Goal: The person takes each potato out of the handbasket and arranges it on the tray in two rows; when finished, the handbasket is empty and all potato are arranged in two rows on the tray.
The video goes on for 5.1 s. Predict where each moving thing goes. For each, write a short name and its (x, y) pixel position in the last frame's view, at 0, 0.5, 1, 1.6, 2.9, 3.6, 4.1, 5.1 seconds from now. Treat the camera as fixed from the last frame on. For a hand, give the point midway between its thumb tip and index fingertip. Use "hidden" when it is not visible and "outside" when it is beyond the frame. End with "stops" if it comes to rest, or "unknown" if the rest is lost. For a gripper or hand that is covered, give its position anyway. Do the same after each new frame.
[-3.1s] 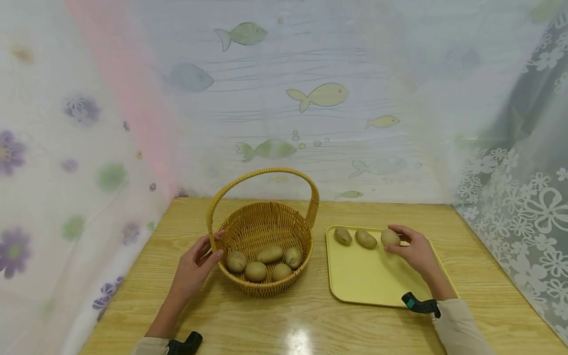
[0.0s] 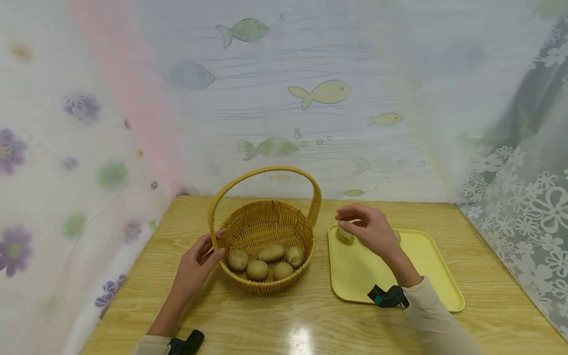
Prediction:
long potato: (272, 252) (272, 252) (272, 252) (272, 252) (262, 241) (261, 232) (265, 230) (278, 230)
right hand: (336, 218) (297, 220) (273, 222) (259, 238) (258, 241) (258, 233) (262, 231) (273, 231)

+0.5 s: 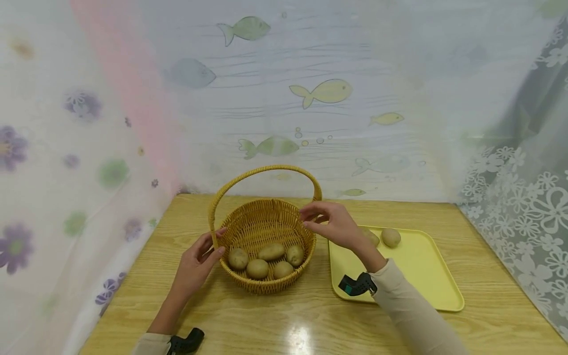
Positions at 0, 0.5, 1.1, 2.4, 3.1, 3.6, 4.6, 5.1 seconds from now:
long potato: (272, 251) (272, 251) (272, 251) (262, 240) (262, 231) (266, 229) (278, 229) (286, 230)
right hand: (298, 219) (273, 221) (260, 237) (258, 240) (258, 232) (262, 230) (273, 230) (282, 231)

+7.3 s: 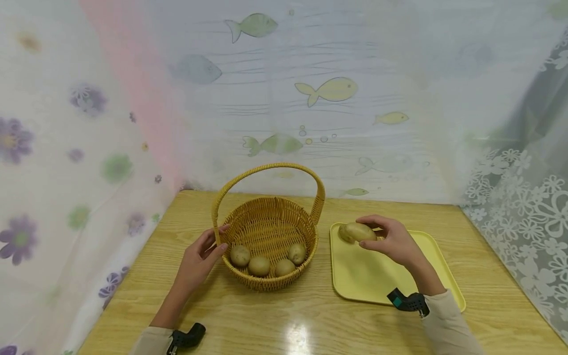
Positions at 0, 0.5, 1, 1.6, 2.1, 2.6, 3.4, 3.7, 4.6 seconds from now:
long potato: (360, 232) (377, 234) (391, 234) (403, 234) (412, 236) (417, 242) stops
right hand: (355, 232) (372, 233) (385, 232) (398, 232) (407, 234) (413, 240) (413, 238) (412, 231) (341, 219)

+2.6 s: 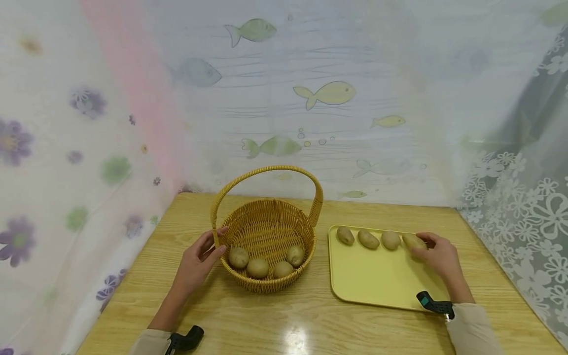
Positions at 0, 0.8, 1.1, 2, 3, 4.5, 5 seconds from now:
right hand: (411, 242) (411, 240) (409, 233) (339, 221) (287, 221) (242, 235) (234, 244)

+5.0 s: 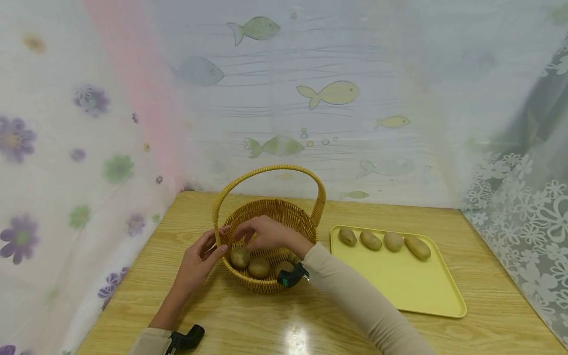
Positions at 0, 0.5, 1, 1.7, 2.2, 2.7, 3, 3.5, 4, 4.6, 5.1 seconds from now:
plump oval potato: (240, 257) (240, 257) (238, 258) (239, 253) (246, 243) (256, 238) (261, 239) (273, 237) (288, 233) (303, 235) (316, 238)
right hand: (236, 244) (231, 254) (231, 259) (233, 254) (238, 245) (249, 239) (254, 241) (264, 240) (279, 234) (295, 234) (307, 238)

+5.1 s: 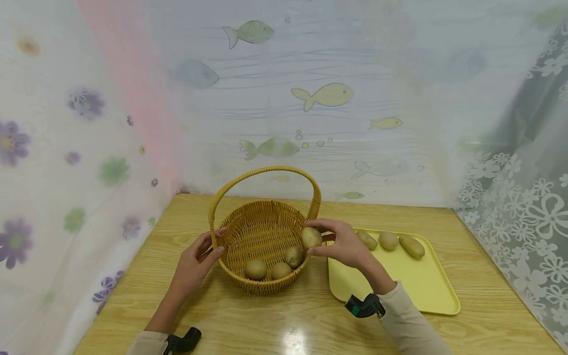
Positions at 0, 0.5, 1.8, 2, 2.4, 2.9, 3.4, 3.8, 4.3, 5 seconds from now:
plump oval potato: (311, 238) (322, 240) (340, 255) (343, 260) (346, 261) (345, 262) (343, 264) (343, 264) (343, 264) hidden
right hand: (303, 238) (315, 240) (333, 255) (335, 259) (338, 261) (338, 262) (337, 253) (324, 243) (297, 239) (286, 259)

